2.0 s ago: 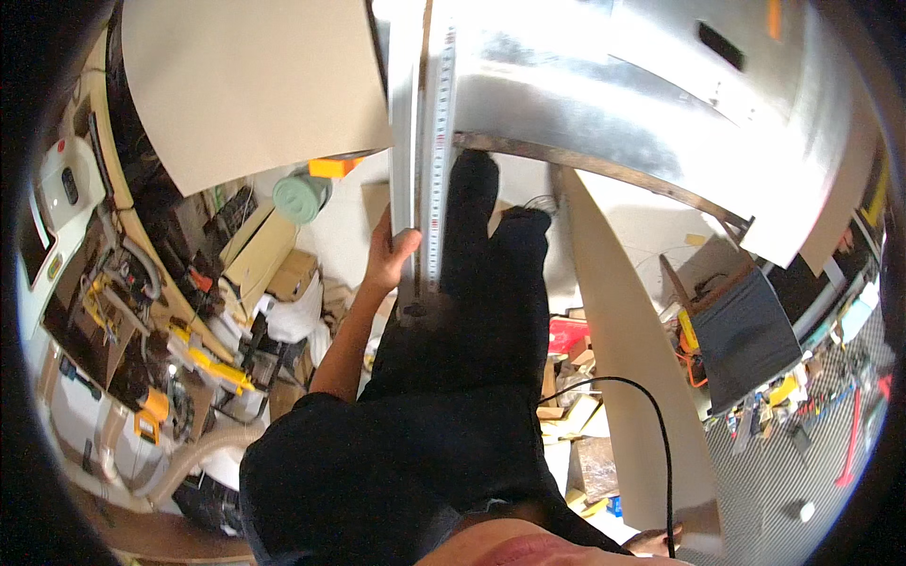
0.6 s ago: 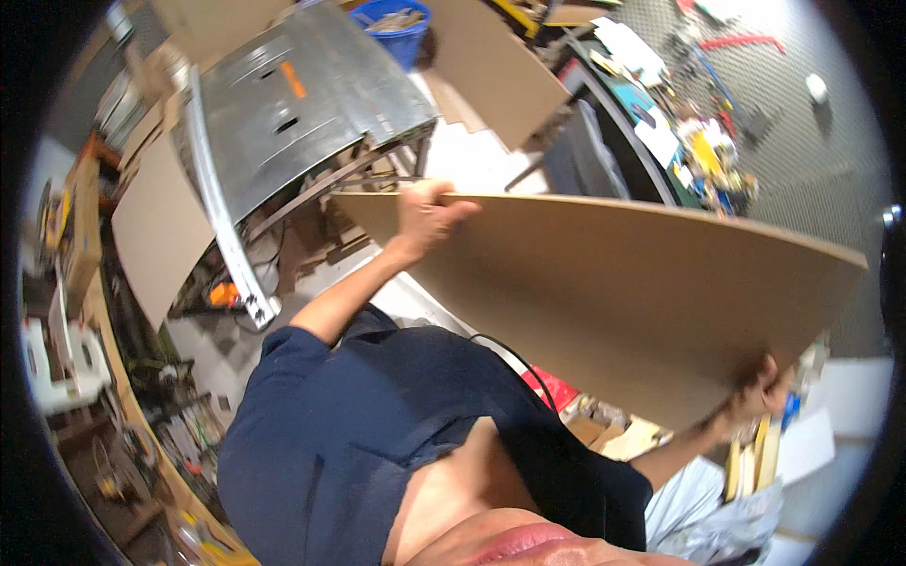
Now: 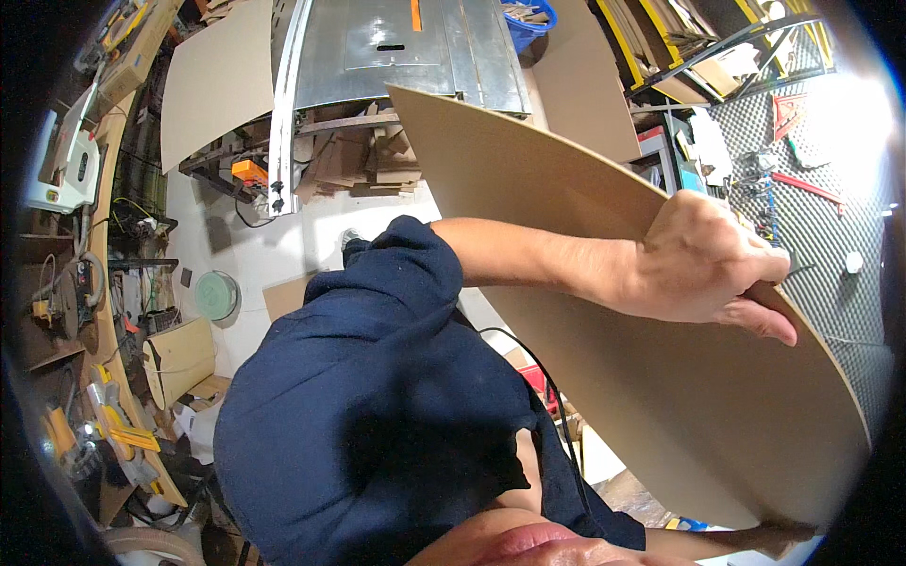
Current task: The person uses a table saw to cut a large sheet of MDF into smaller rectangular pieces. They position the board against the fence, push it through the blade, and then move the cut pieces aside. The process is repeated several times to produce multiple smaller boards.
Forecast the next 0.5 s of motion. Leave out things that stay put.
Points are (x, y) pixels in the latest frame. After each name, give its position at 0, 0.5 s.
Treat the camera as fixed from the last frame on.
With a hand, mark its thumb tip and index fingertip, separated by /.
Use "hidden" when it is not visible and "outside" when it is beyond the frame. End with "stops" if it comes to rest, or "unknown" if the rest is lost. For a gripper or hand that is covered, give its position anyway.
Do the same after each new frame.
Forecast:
large MDF sheet: (651, 340) (640, 368)
left hand: (770, 351)/(749, 277) (713, 410)/(688, 358)
right hand: (804, 525)/(808, 513) (754, 545)/(750, 532)

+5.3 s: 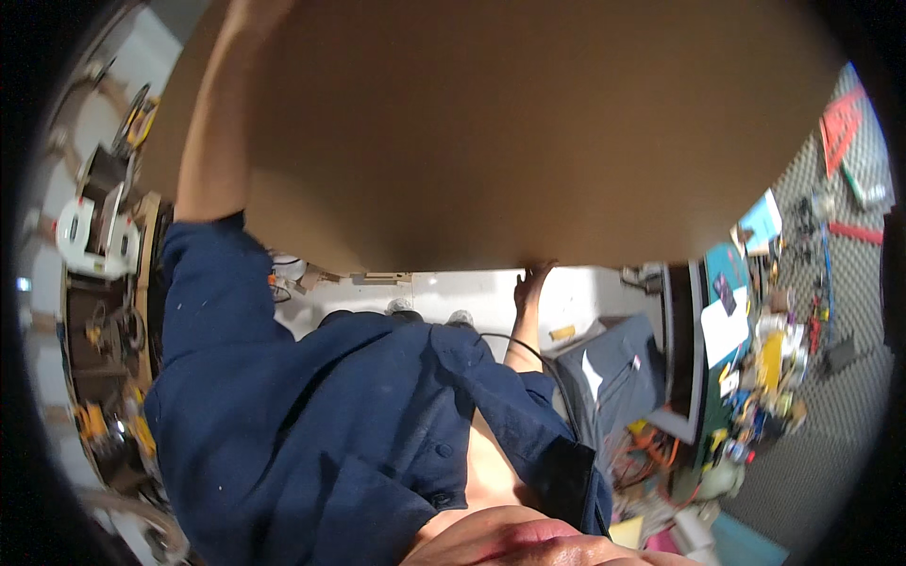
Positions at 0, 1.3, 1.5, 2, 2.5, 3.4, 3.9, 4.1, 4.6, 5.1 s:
large MDF sheet: (495, 127) (460, 218) (443, 231) (423, 261) (395, 271) (379, 275) (374, 272) (370, 268) (372, 248) (387, 236)
right hand: (556, 266)/(539, 255) (537, 357)/(514, 354) (539, 365)/(513, 361) (535, 361)/(520, 361) (539, 361)/(525, 366) (532, 362)/(529, 364) (519, 347)/(514, 352) (516, 343)/(510, 347) (509, 333)/(502, 341) (505, 338)/(502, 346)

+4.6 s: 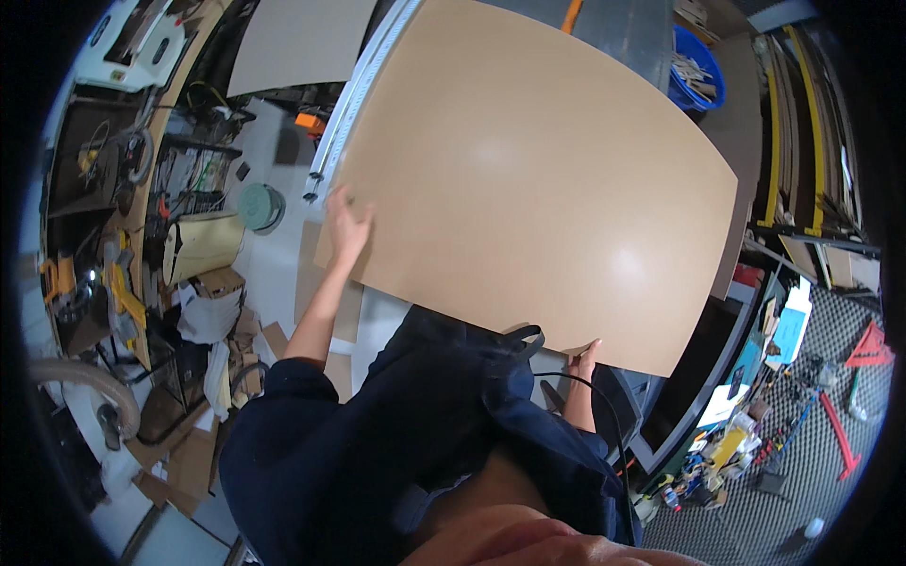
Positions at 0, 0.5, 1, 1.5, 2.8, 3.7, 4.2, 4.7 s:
large MDF sheet: (538, 191) (552, 183) (546, 183) (560, 182) (576, 126) (580, 102) (584, 65) (590, 58)
left hand: (373, 209)/(350, 190) (466, 155)/(452, 105) (463, 152)/(463, 102) (478, 151)/(475, 103) (505, 73)/(514, 38) (479, 87)/(491, 43) (499, 45)/(509, 10) (470, 89)/(497, 50)
right hand: (602, 337)/(586, 336) (595, 339)/(582, 339) (626, 349)/(616, 342) (622, 354)/(614, 344) (657, 282)/(649, 274) (674, 237)/(667, 229) (687, 193)/(679, 188) (687, 190)/(681, 184)

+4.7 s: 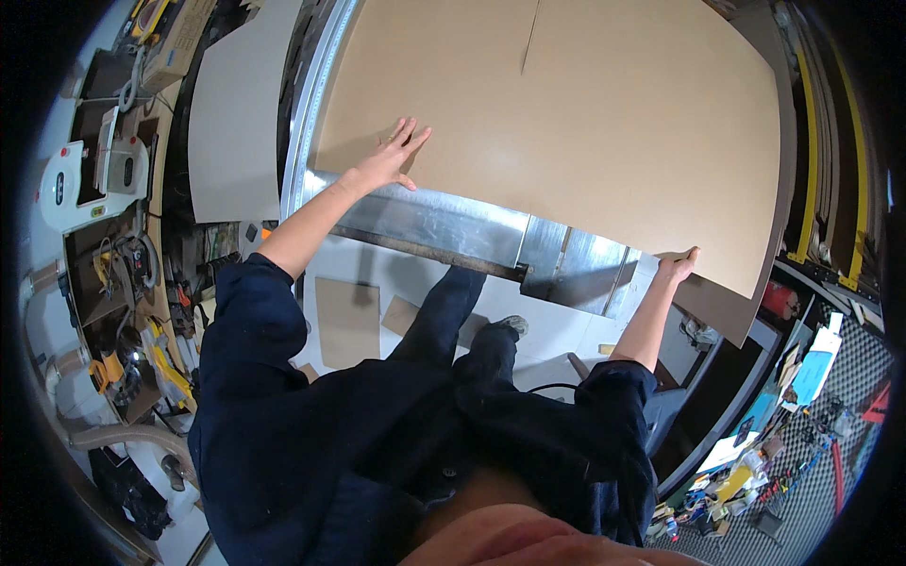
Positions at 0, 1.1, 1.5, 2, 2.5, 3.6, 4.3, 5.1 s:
large MDF sheet: (559, 102) (570, 46) (659, 84) (667, 186) (663, 211) (665, 230) (657, 227) (641, 301)
rectangular MDF piece: hidden hidden (455, 1) outside outside outside (197, 87) (250, 169)
left hand: (408, 190)/(430, 131) (434, 84)/(458, 35) (441, 60)/(466, 13) (524, 5)/outside (546, 5)/outside unknown
right hand: (698, 249)/(693, 238) (720, 162)/(714, 161) (736, 189)/(733, 188) (701, 338)/(700, 327) (681, 382)/(681, 367) (679, 396)/(677, 386) (680, 384)/(669, 374) (640, 408)/(635, 403)

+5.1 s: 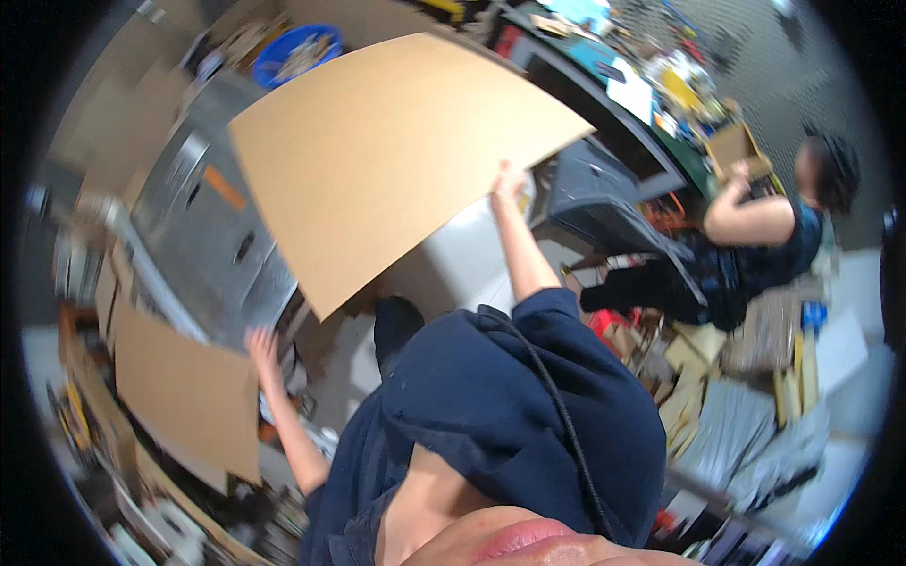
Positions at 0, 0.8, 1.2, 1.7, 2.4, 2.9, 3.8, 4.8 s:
large MDF sheet: (396, 153) (429, 278) (385, 315) (367, 311) (357, 298) (352, 282) (319, 254) (287, 229)
left hand: (258, 345)/(258, 331) (395, 402)/(387, 394) (393, 439)/(386, 436) (386, 445)/(384, 445) (347, 354)/(305, 350) unknown
right hand: (504, 166)/(501, 171) (586, 271)/(574, 265) (536, 307)/(525, 302) (507, 327)/(500, 327) (486, 328)/(484, 336) (475, 325)/(474, 337) (420, 287)/(424, 302) (380, 237)/(358, 226)

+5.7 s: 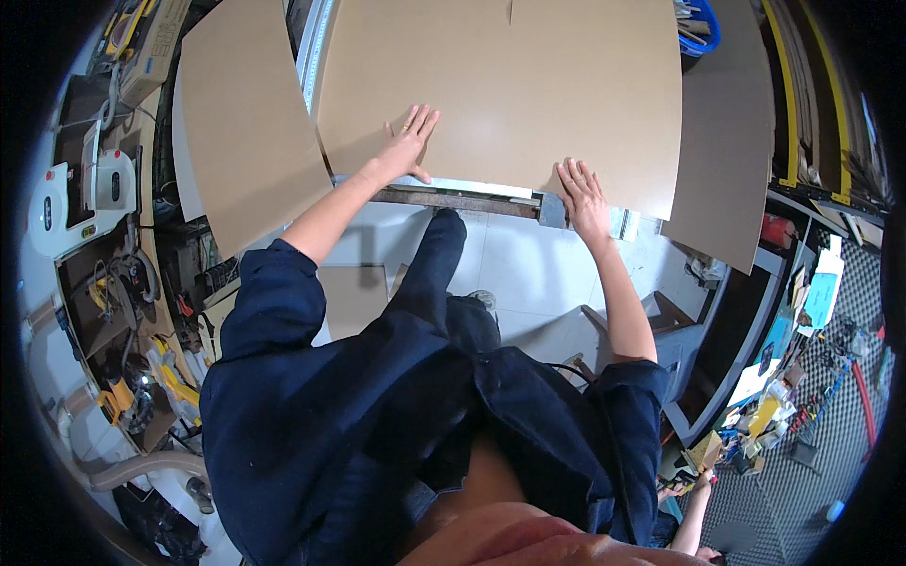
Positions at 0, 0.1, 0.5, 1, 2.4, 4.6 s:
large MDF sheet: (498, 85) (501, 76) (506, 42) (509, 11) (632, 36) (554, 369)
rectangular MDF piece: hidden hidden hidden hidden outside (420, 524)
left hand: (423, 183)/(436, 113) (424, 168)/(438, 99) (430, 101)/(446, 40) (439, 48)/outside outside unknown
right hand: (563, 192)/(560, 165) (565, 177)/(562, 150) (572, 113)/(567, 86) unknown

